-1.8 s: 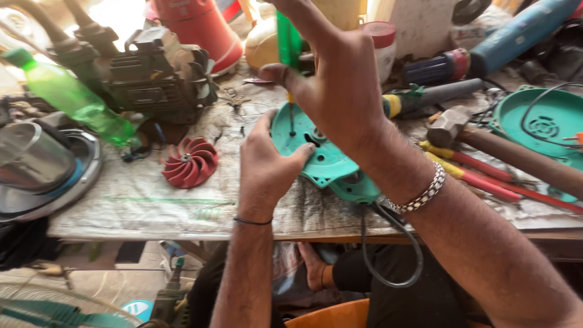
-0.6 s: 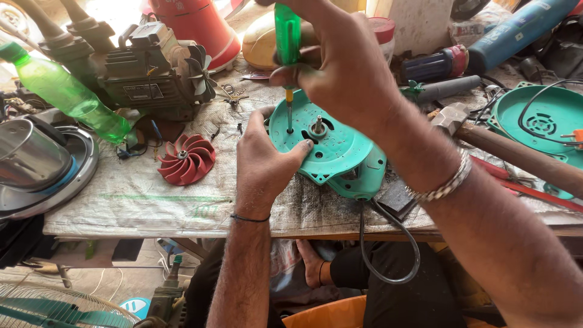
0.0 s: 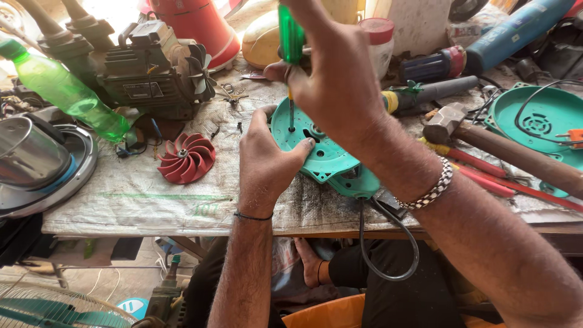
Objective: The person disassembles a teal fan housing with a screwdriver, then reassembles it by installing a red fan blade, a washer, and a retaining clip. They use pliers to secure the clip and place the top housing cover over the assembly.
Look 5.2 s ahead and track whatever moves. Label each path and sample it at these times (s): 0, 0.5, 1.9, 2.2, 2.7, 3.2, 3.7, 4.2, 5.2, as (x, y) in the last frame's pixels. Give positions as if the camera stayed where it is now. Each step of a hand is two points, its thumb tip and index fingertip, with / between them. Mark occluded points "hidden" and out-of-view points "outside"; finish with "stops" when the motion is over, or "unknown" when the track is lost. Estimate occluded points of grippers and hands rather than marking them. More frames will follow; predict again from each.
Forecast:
green-handled screwdriver: (291, 60) (324, 76) (352, 63) (376, 70) (399, 59) (429, 55) (436, 50) (434, 52) (419, 59)
teal blower housing with motor shaft: (323, 143) (348, 146) (349, 140) (349, 140) (349, 140) (349, 140) (349, 140) (356, 139) (350, 138)
left hand: (310, 140)/(278, 108) (335, 143)/(305, 114) (273, 151)/(275, 143) (247, 151)/(252, 130) (257, 131)/(257, 132) (254, 107)/(250, 87) (365, 123)/(367, 107) (366, 118)/(363, 109) (358, 117)/(354, 108)
right hand: (281, 64)/outside (315, 78)/(308, 8) (362, 50)/(358, 11) (383, 60)/(381, 32) (410, 53)/outside (428, 50)/outside (449, 37)/(486, 5) (426, 57)/outside (400, 62)/outside

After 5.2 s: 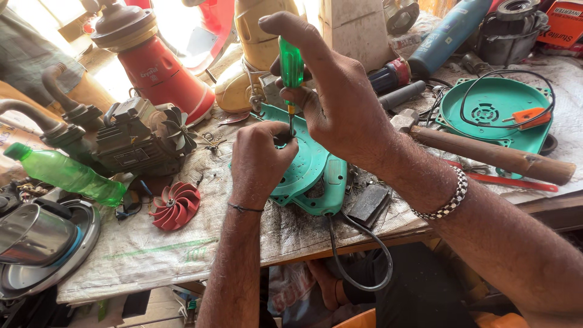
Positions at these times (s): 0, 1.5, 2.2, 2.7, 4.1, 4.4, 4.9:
green-handled screwdriver: (291, 84) (281, 82) (279, 84) (275, 82) (277, 86) (275, 89) (276, 84)
right hand: (288, 88)/(278, 32) (282, 80)/(258, 20) (270, 92)/(248, 33) (260, 83)/(246, 26) (269, 88)/(242, 32) (267, 94)/(246, 44) (271, 86)/(258, 31)

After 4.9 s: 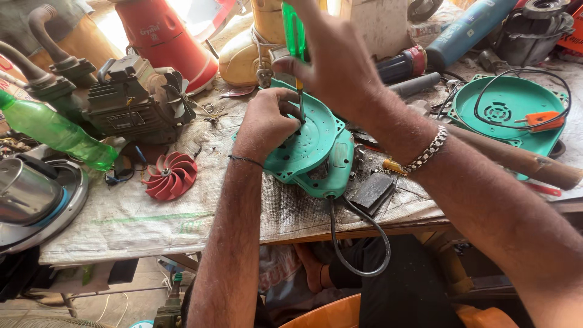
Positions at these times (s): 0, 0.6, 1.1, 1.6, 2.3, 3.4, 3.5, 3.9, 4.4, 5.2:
green-handled screwdriver: (297, 58) (302, 57) (301, 57) (296, 61) (296, 61) (298, 62) (300, 61) (301, 60) (298, 60) (391, 132)
left hand: (291, 123)/(299, 101) (292, 124)/(301, 101) (291, 122)/(299, 101) (293, 123)/(302, 101) (293, 123)/(302, 101) (294, 123)/(302, 103) (293, 124)/(301, 102) (294, 125)/(303, 103) (294, 123)/(300, 100) (299, 124)/(277, 127)
right hand: (290, 60)/outside (288, 57)/outside (286, 53)/(285, 1) (288, 60)/(282, 14) (287, 62)/(287, 4) (297, 58)/(287, 0) (298, 56)/(285, 4) (295, 61)/outside (301, 60)/(280, 1) (393, 139)/(407, 121)

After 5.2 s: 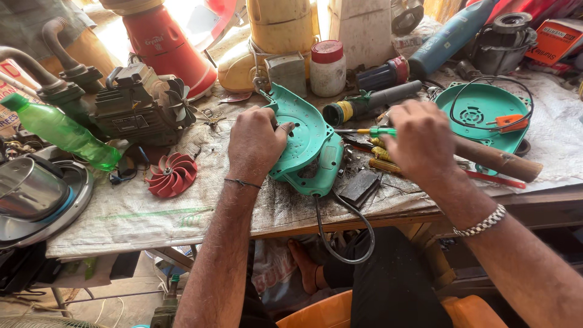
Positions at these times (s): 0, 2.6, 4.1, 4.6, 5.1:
green-handled screwdriver: (375, 132) (359, 161) stops
teal blower housing with motor shaft: (297, 142) (276, 144) (269, 148) (287, 142) (295, 138)
left hand: (293, 126)/(273, 129) (327, 188)/(308, 171) (323, 197)/(298, 159) (347, 192)/(330, 186) (360, 182)/(327, 180)
right hand: (378, 139)/(390, 123) outside outside unknown

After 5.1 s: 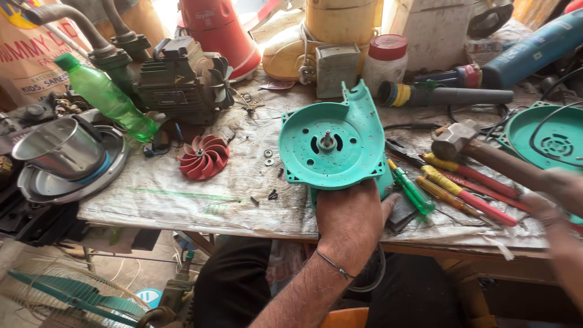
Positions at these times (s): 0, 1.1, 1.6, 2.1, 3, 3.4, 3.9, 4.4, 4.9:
left hand: (400, 205)/(363, 196) (387, 211)/(353, 187) (384, 216)/(354, 189) (381, 216)/(353, 188) (380, 219)/(351, 179) (380, 218)/(352, 181) stops
right hand: (521, 211)/(538, 201) (516, 184)/(519, 180) (437, 200)/(450, 176) (422, 192)/(430, 173) (421, 192)/(429, 175) stops

